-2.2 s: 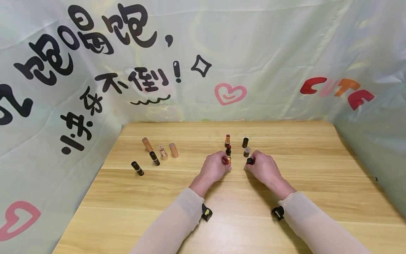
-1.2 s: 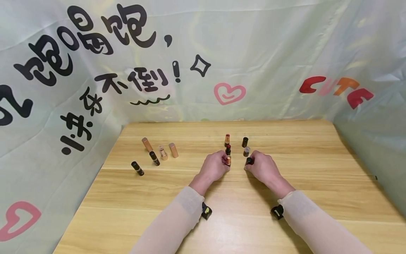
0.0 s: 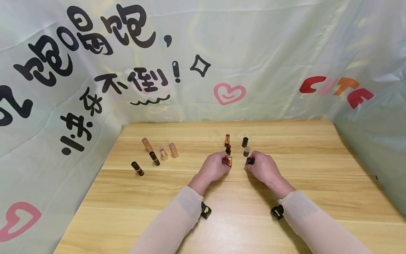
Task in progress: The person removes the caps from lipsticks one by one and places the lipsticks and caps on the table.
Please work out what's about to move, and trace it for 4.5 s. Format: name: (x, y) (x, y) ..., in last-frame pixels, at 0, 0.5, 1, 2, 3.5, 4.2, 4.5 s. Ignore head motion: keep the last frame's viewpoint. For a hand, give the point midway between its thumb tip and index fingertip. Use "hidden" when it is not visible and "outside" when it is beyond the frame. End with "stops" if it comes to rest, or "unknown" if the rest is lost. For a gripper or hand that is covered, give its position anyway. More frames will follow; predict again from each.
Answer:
left hand: (234, 165) (232, 166) (233, 165) (233, 166) (165, 157) (155, 155) (156, 158)
right hand: (252, 166) (251, 166) (251, 164) (252, 165) (215, 155) (173, 159) (169, 162)

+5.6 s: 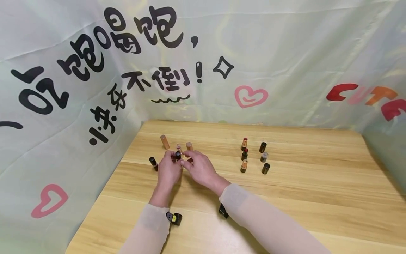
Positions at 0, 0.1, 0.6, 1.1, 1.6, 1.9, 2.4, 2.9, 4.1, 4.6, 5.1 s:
pink lipstick with black base: (178, 159) (180, 158) (196, 156) (213, 162) (231, 168) (242, 172) (245, 173) stops
short black lipstick cap: (178, 155) (180, 153) (196, 151) (217, 154) (238, 161) (244, 165) (249, 167) (252, 167) (251, 168) (254, 165) (260, 161)
left hand: (182, 158) (185, 157) (199, 156) (221, 159) (243, 169) (249, 174) (254, 177) (257, 181) (258, 180) (257, 182) (253, 181)
right hand: (185, 158) (185, 156) (196, 154) (217, 156) (238, 164) (245, 168) (249, 171) (251, 172) (250, 172) (252, 171) (258, 164)

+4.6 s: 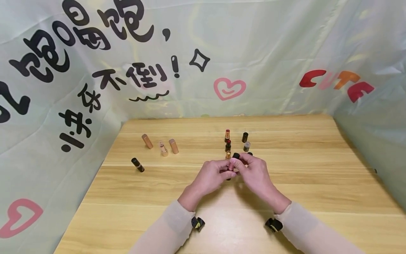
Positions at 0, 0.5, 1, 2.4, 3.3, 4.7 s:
pink lipstick with black base: (231, 168) (230, 167) (223, 164) (228, 169) stops
short black lipstick cap: (236, 157) (242, 152) (250, 156) (251, 170) (252, 171) hidden
left hand: (240, 173) (236, 171) (231, 168) (234, 173) (233, 174) (219, 174)
right hand: (235, 162) (240, 155) (253, 159) (254, 174) (255, 175) (252, 163)

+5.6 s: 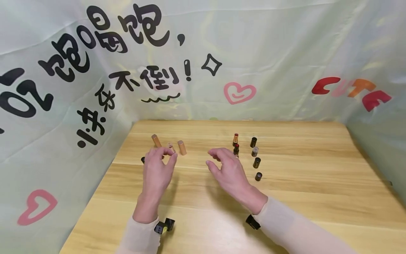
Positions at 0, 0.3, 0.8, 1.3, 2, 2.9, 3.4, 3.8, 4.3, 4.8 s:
coral pink lipstick with black base: hidden hidden hidden (147, 165) (159, 166) (191, 164) (206, 165) (216, 168) (227, 172) (233, 179)
short black lipstick cap: (143, 160) (143, 160) (143, 160) (144, 161) (157, 162) (191, 158) (208, 158) (219, 160) (232, 165) (237, 172)
left hand: (177, 156) (155, 151) (147, 160) (151, 164) (165, 165) (196, 162) (212, 164) (224, 171) (237, 177) (241, 185)
right hand: (211, 158) (195, 159) (185, 161) (183, 162) (182, 163) (192, 159) (208, 161) (220, 162) (231, 168) (236, 175)

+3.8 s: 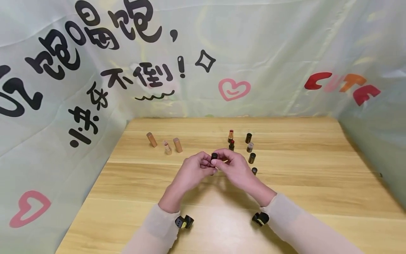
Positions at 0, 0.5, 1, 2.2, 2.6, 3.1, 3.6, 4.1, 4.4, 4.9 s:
coral pink lipstick with black base: (212, 164) (223, 169) (229, 176) (233, 178) (231, 177) (227, 177) (230, 181) stops
short black lipstick cap: (214, 157) (227, 161) (233, 168) (238, 170) (247, 166) (255, 170) (257, 178) (257, 181) stops
left hand: (219, 168) (232, 173) (236, 181) (241, 181) (237, 182) (233, 182) (237, 187) stops
right hand: (216, 159) (226, 165) (232, 171) (237, 172) (246, 167) (256, 172) (259, 182) (261, 185) stops

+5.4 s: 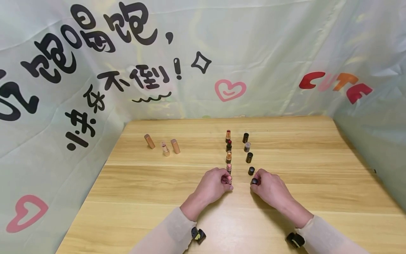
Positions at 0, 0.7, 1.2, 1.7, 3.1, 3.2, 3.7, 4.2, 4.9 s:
peach lipstick tube: (175, 146) (175, 146) (175, 146) (175, 146) hidden hidden hidden (183, 144) (197, 143)
left hand: (235, 187) (234, 186) (229, 188) (217, 186) (181, 140) (180, 140) (180, 141) (188, 146) (204, 146)
right hand: (259, 186) (256, 186) (258, 181) (265, 168) (230, 142) (230, 142) (229, 142) (222, 141) (214, 141)

